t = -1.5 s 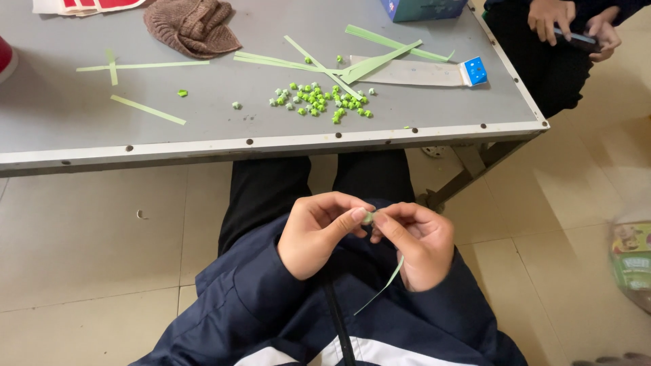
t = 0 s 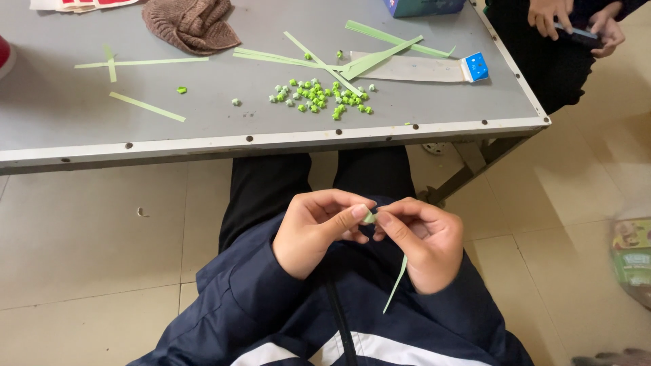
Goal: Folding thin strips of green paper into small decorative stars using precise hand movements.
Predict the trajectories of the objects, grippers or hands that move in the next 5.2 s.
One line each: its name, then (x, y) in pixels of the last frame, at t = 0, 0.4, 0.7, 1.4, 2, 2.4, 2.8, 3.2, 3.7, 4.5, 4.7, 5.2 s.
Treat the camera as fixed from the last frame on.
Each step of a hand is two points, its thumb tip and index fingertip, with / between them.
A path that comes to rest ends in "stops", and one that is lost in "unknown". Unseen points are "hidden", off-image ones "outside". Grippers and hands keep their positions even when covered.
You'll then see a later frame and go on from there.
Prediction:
left hand: (366, 207)/(371, 203) (374, 218)/(382, 208) (370, 215)/(368, 197) (370, 217)/(371, 198) (369, 219)/(370, 204) (367, 217)/(370, 207) (370, 220)/(375, 212) (371, 218)/(385, 204) (364, 201)/(367, 197) (369, 208)/(372, 196) (370, 205)/(370, 196) (370, 211)/(384, 205)
right hand: (379, 215)/(380, 212) (377, 214)/(387, 217) (382, 212)/(387, 210) (382, 211)/(385, 208) (381, 213)/(385, 209) (383, 213)/(386, 210) (379, 218)/(384, 216) (378, 217)/(390, 220) (380, 213)/(382, 214) (383, 208)/(386, 209) (383, 208)/(385, 205) (376, 218)/(383, 219)

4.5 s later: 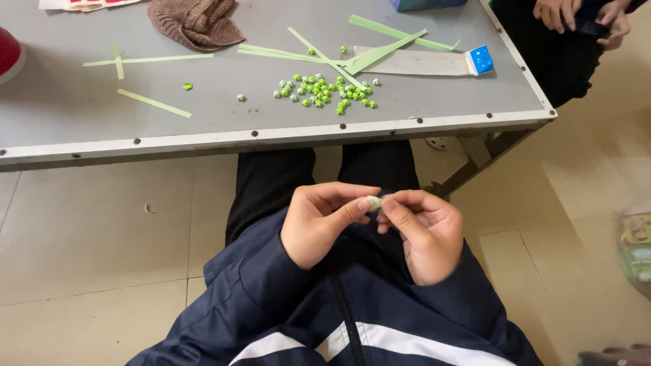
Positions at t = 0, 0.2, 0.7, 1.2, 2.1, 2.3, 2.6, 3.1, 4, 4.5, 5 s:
light green paper star strip: (374, 202) (374, 203) (375, 212) (373, 202) (376, 209) (375, 203) (374, 200) (374, 212) (382, 203) (351, 179) (352, 176)
left hand: (372, 200)/(375, 189) (372, 198)/(373, 188) (373, 203)/(387, 197) (366, 194)/(368, 189) (377, 204)/(384, 199) (375, 202)/(376, 186) (371, 198)/(371, 185) (376, 207)/(385, 198) (374, 189)/(383, 188) (338, 163)/(342, 158) (336, 171)/(341, 161)
right hand: (386, 201)/(389, 202) (386, 201)/(388, 198) (378, 211)/(386, 212) (382, 201)/(380, 203) (381, 202)/(389, 210) (383, 200)/(386, 204) (382, 200)/(380, 202) (377, 213)/(380, 212) (394, 209)/(392, 204) unknown

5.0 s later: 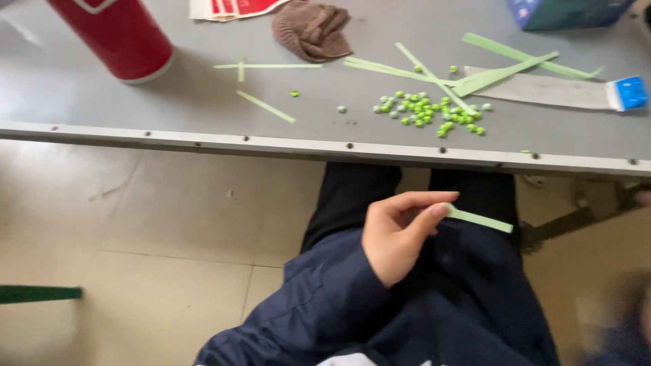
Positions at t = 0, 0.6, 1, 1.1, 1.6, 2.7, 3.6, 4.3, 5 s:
light green paper star strip: (464, 215) (477, 229) (470, 233) (468, 233) (473, 233) (478, 244) (472, 242) (473, 238) (465, 250)
left hand: (447, 206)/(453, 195) (460, 217)/(466, 210) (462, 223)/(469, 216) (462, 224)/(465, 214) (474, 234)/(477, 222) (482, 240)/(500, 229) (475, 233)/(482, 232) (474, 237)/(477, 220) (462, 246)/(456, 228)
right hand: (632, 203)/(621, 172) (474, 234)/(472, 227) (480, 234)/(480, 232) (479, 234)/(480, 233) (479, 233)/(480, 239) (476, 240)/(493, 249) (475, 239)/(479, 245) (481, 231)/(478, 233) (456, 267)/(465, 240)

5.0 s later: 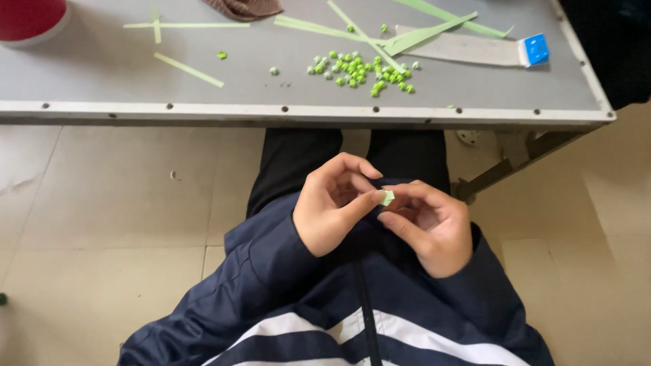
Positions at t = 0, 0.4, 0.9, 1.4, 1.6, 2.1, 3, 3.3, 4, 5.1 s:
light green paper star strip: (388, 197) (385, 214) (389, 217) (388, 219) (389, 219) (361, 225) (370, 232) (373, 231) (374, 236) (373, 240)
left hand: (383, 194)/(378, 177) (384, 211)/(381, 197) (387, 218)/(386, 200) (383, 215)/(383, 201) (384, 219)/(383, 206) (347, 223)/(350, 212) (350, 220)/(358, 236) (349, 218)/(356, 237) (363, 236)/(368, 235) (367, 245)/(366, 230)
right hand: (381, 215)/(388, 189) (377, 229)/(385, 204) (378, 230)/(391, 212) (373, 229)/(389, 214) (375, 231)/(390, 215) (353, 237)/(366, 222) (361, 247)/(376, 230) (363, 246)/(377, 231) (362, 253)/(377, 234) (359, 258)/(376, 237)

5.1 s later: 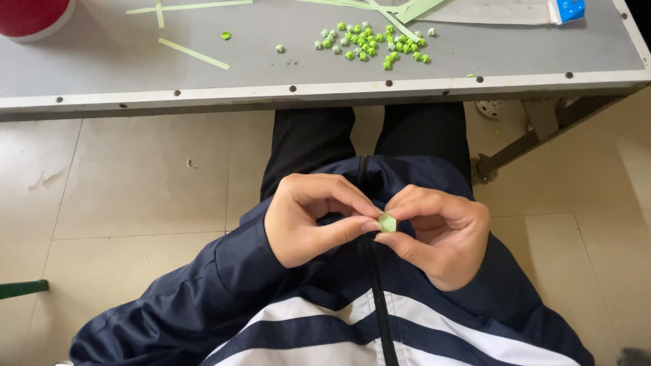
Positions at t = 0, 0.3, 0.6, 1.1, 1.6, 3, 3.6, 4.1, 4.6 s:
light green paper star strip: (387, 223) (387, 222) (386, 220) (382, 226) (381, 206) (375, 214) (370, 219) (370, 225) (368, 226)
left hand: (380, 228)/(378, 213) (382, 225)/(382, 213) (378, 222)/(380, 204) (374, 221)/(381, 217) (376, 208)/(373, 198) (382, 230)/(382, 205) (377, 230)/(378, 211) (379, 232)/(376, 220) (378, 236)/(375, 219)
right hand: (372, 242)/(389, 219) (373, 240)/(390, 218) (370, 236)/(389, 216) (371, 235)/(387, 221) (381, 212)/(383, 204) (381, 212)/(384, 217) (382, 217)/(381, 223) (377, 226)/(381, 229) (375, 227)/(379, 229)

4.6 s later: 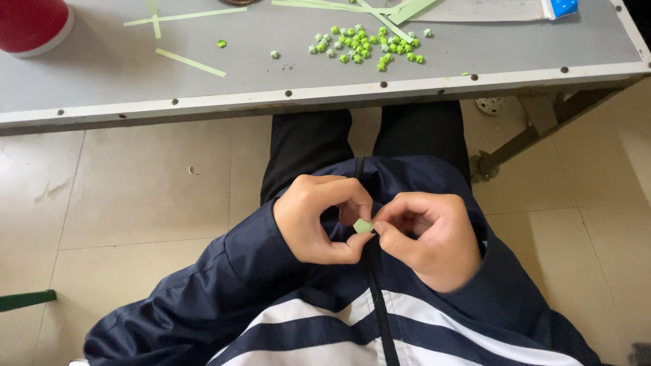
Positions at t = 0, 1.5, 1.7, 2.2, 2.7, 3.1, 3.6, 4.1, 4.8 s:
light green paper star strip: (363, 226) (374, 196) (376, 186) (409, 183) (416, 188) (421, 191) (422, 194) (420, 195) (414, 204)
left hand: (373, 235)/(369, 218) (367, 198)/(369, 186) (373, 187)/(376, 183) (405, 182)/(397, 169) (412, 187)/(411, 184) (409, 191)/(409, 189) (406, 189)/(405, 193) (401, 187)/(403, 193) (393, 192)/(395, 199)
right hand: (370, 226)/(374, 228) (409, 193)/(408, 196) (521, 156)/(521, 154) (406, 189)/(415, 177) (413, 194)/(418, 186) (419, 199)/(427, 190) (417, 201)/(425, 192) (418, 204)/(425, 192) (408, 214)/(418, 200)

